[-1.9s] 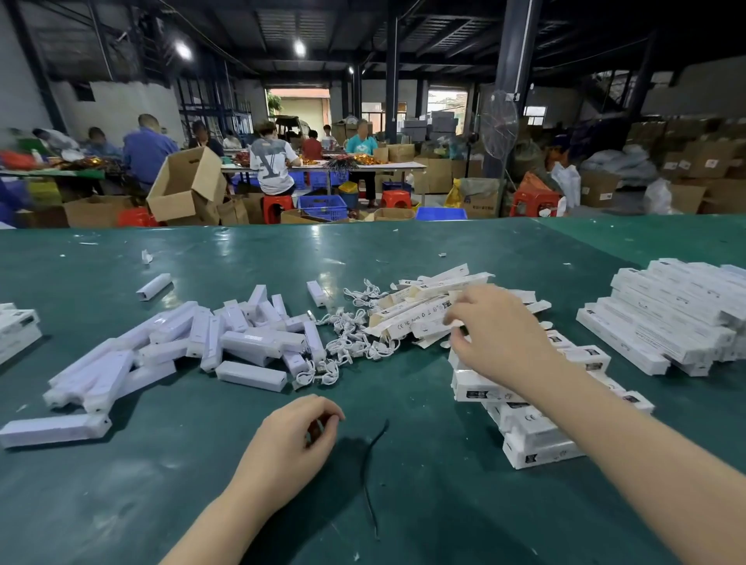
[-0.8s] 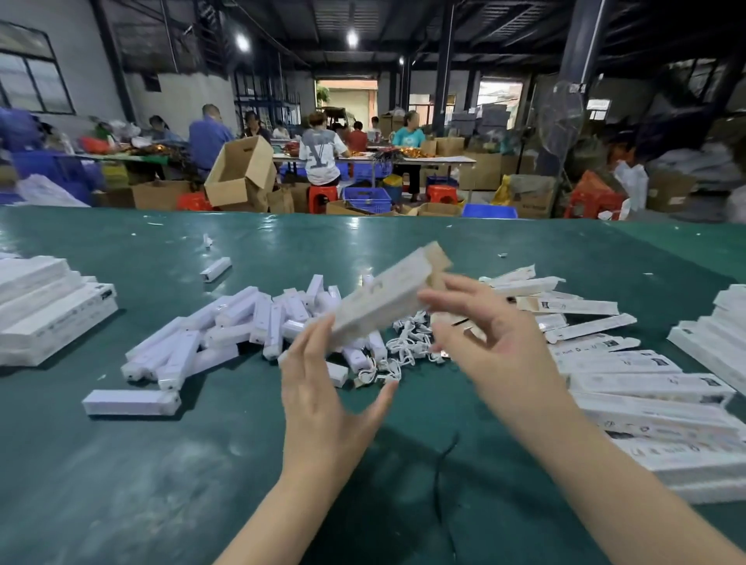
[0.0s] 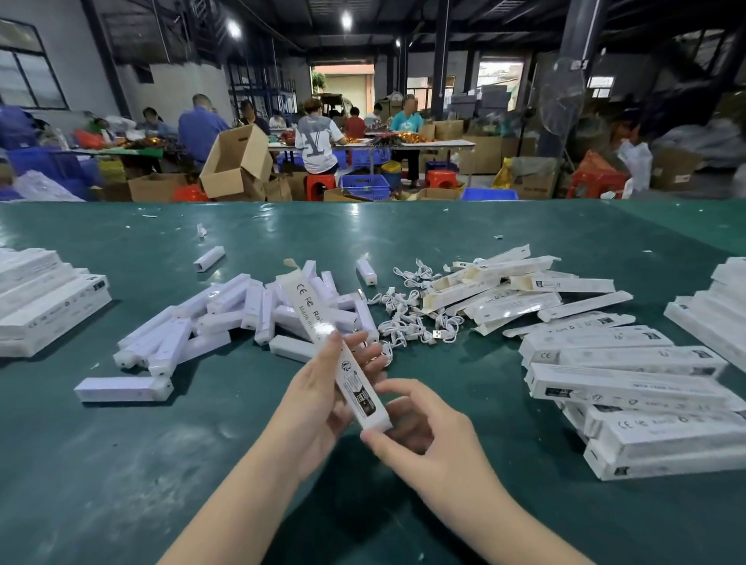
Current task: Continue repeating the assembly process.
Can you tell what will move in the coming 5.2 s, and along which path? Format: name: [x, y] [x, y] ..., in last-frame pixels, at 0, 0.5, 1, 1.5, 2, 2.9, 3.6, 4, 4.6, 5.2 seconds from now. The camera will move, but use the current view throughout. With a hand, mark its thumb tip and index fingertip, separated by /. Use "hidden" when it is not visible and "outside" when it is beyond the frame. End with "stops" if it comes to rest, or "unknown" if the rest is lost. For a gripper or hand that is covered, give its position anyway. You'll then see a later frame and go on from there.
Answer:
white printed carton: [336, 352] [333, 364] [334, 379] [326, 368] [332, 365] [342, 368] [250, 359] [283, 341] [370, 363] [361, 376]
white LED light bar: [294, 348] [294, 348] [294, 348] [294, 348] [294, 348] [294, 348] [284, 351] [385, 307] [461, 350] [447, 367]
left hand: [341, 330]/[368, 335] [355, 349]/[361, 365] [354, 352]/[355, 359] [343, 341]/[348, 358] [356, 343]/[364, 363] [367, 363]/[366, 375] [283, 355]/[280, 357] [300, 329]/[306, 343] [353, 379]/[344, 374] [351, 384]/[344, 378]
right hand: [362, 435]/[365, 390] [378, 417]/[395, 418] [360, 443]/[348, 440] [362, 437]/[353, 429] [366, 425]/[389, 421] [361, 445]/[383, 415] [314, 357]/[308, 345] [377, 330]/[419, 263] [438, 359]/[487, 310] [430, 388]/[474, 334]

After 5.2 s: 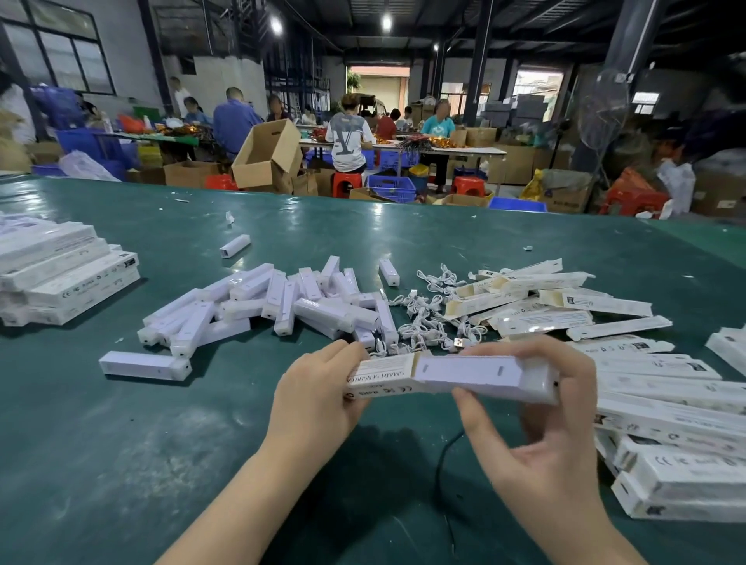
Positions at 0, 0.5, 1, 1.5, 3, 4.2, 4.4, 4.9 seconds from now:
white printed carton: [379, 376] [395, 384] [396, 384] [395, 385] [343, 364] [373, 394] [378, 401] [377, 398]
coiled white USB cable: hidden hidden hidden [400, 351] [407, 410] [447, 395] [450, 400] hidden
left hand: [367, 384]/[361, 377] [388, 396]/[384, 385] [388, 397]/[383, 386] [384, 396]/[383, 380] [325, 368]/[326, 362] [358, 411]/[371, 389] [357, 435]/[376, 405] [357, 427]/[373, 402]
right hand: [455, 397]/[512, 344] [444, 396]/[517, 361] [439, 393]/[440, 370] [442, 387]/[438, 380] [408, 413]/[396, 407] [439, 412]/[440, 391] [440, 412]/[446, 396] [438, 403]/[437, 409]

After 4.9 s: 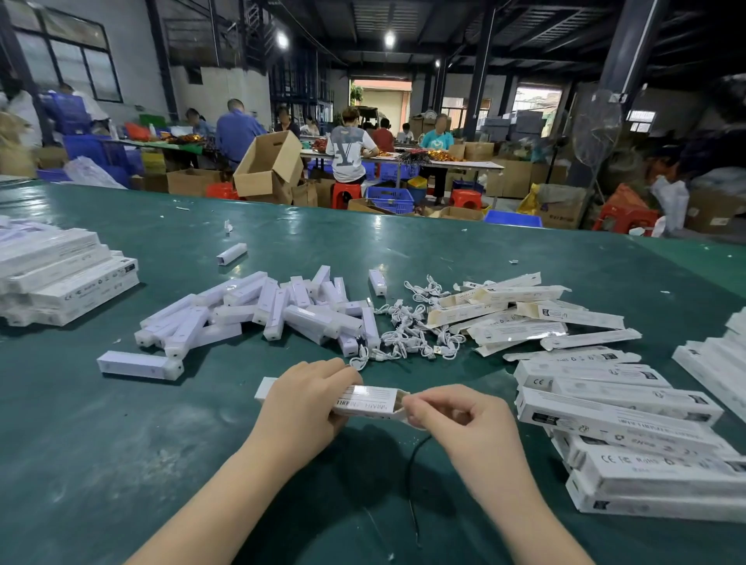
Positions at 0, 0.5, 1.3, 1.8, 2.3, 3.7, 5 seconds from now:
white printed carton: [352, 398] [354, 387] [357, 396] [357, 397] [357, 401] [507, 334] [625, 433]
white printed carton: hidden hidden hidden hidden hidden [508, 329] [488, 334]
left hand: [334, 426]/[350, 403] [349, 402]/[356, 385] [342, 421]/[355, 392] [345, 421]/[356, 397] [346, 430]/[360, 403] [361, 395]/[396, 361] [360, 394]/[385, 399]
right hand: [405, 403]/[402, 408] [394, 400]/[383, 372] [412, 383]/[411, 365] [410, 389]/[403, 365] [405, 390]/[399, 374] [485, 353]/[521, 307] [508, 348]/[500, 351]

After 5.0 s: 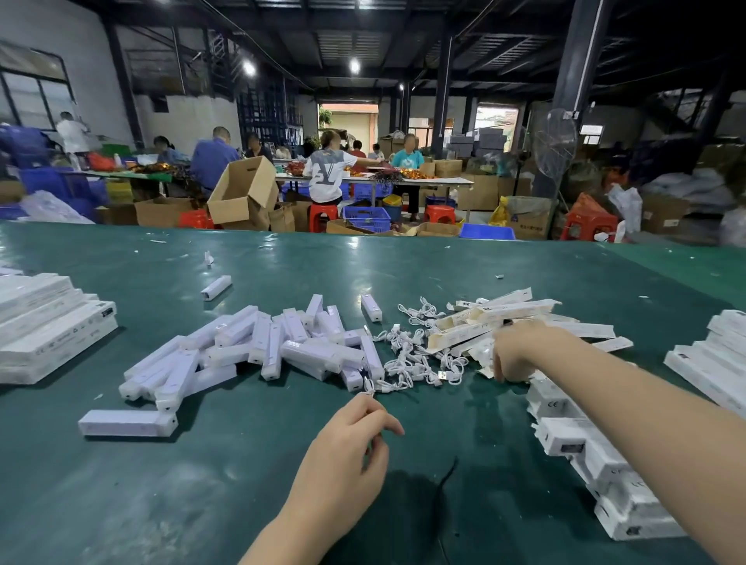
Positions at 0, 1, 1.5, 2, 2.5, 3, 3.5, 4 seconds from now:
white printed carton: [492, 355] [332, 396] [337, 423] [319, 407] [309, 400] [328, 409] [342, 401] [259, 409]
left hand: [377, 435]/[403, 438] [355, 391]/[354, 379] [347, 382]/[354, 399] [335, 381]/[340, 387] [329, 377]/[338, 383] [343, 383]/[350, 396] [359, 384]/[367, 391] [282, 388]/[272, 395]
right hand: [514, 369]/[506, 372] [376, 415]/[377, 375] [392, 466]/[358, 408] [371, 444]/[380, 445] [370, 428]/[372, 446] [374, 435]/[376, 420] [321, 503]/[351, 399] [331, 383]/[330, 346]

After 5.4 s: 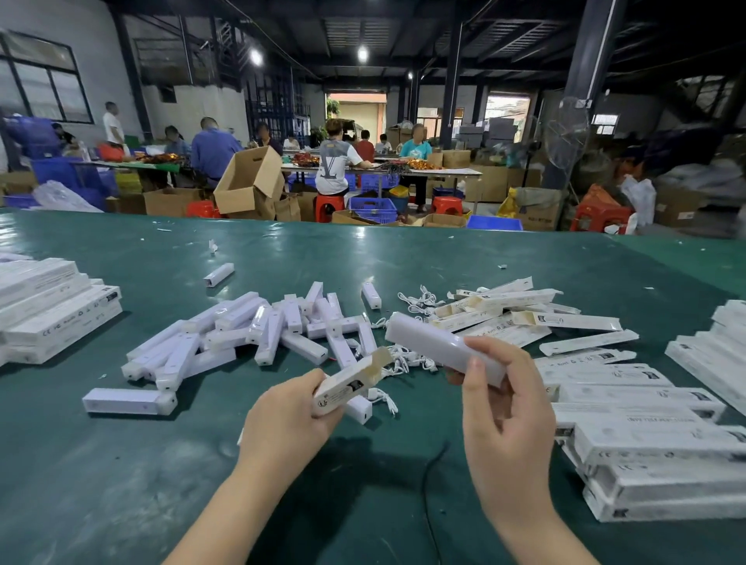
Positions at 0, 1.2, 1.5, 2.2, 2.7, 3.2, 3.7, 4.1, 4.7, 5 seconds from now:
white printed carton: [344, 384] [368, 416] [374, 420] [247, 356] [326, 421] [324, 425] [321, 399] [358, 390] [364, 398] [351, 386]
coiled white USB cable: [382, 400] [382, 400] [382, 400] [377, 373] [351, 418] [362, 423] [383, 389] [394, 382] hidden hidden
left hand: [336, 398]/[315, 407] [361, 426]/[353, 424] [361, 437]/[352, 430] [275, 336]/[279, 368] [367, 403]/[372, 406] [370, 406]/[376, 406] [365, 382]/[354, 401] [358, 410]/[346, 414] [362, 425]/[344, 429] [360, 402]/[343, 410]
right hand: [479, 359]/[465, 340] [381, 423]/[383, 429] [369, 430]/[369, 437] [386, 415]/[359, 377] [370, 422]/[355, 385] [352, 442]/[349, 386] [378, 399]/[375, 376] [390, 388]/[387, 369] [383, 385]/[379, 389] [368, 404]/[366, 360]

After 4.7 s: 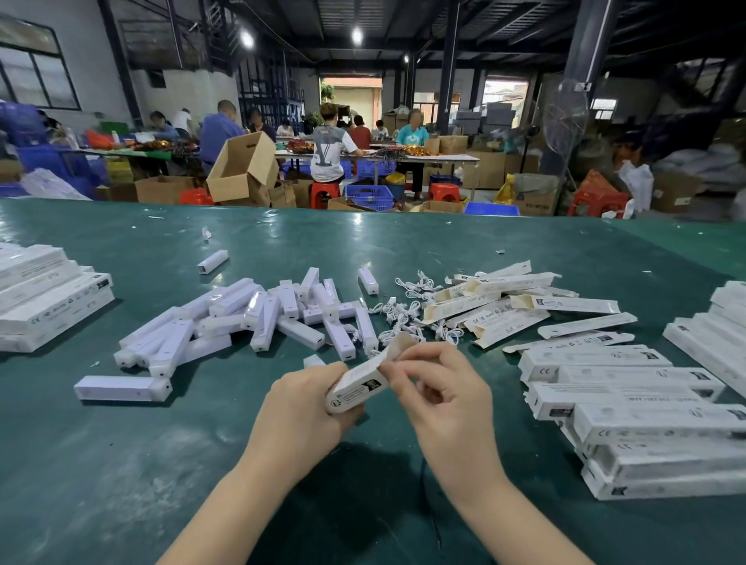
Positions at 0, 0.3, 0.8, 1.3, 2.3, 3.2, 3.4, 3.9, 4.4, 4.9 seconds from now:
white printed carton: [361, 380] [349, 368] [355, 369] [359, 374] [364, 391] [362, 395] stops
left hand: [360, 407]/[342, 411] [358, 384]/[341, 392] [373, 387]/[372, 373] [378, 389]/[368, 387] [385, 399]/[358, 400] [386, 403]/[374, 408] [383, 405]/[381, 411] [380, 415]/[366, 414] [382, 417]/[374, 422] [384, 416]/[367, 423]
right hand: [381, 365]/[377, 370] [366, 385]/[364, 341] [362, 391]/[364, 325] [379, 371]/[361, 330] [392, 360]/[379, 337] [382, 368]/[368, 350] [385, 365]/[369, 349] [387, 369]/[351, 339] [390, 365]/[352, 335] [393, 366]/[363, 329]

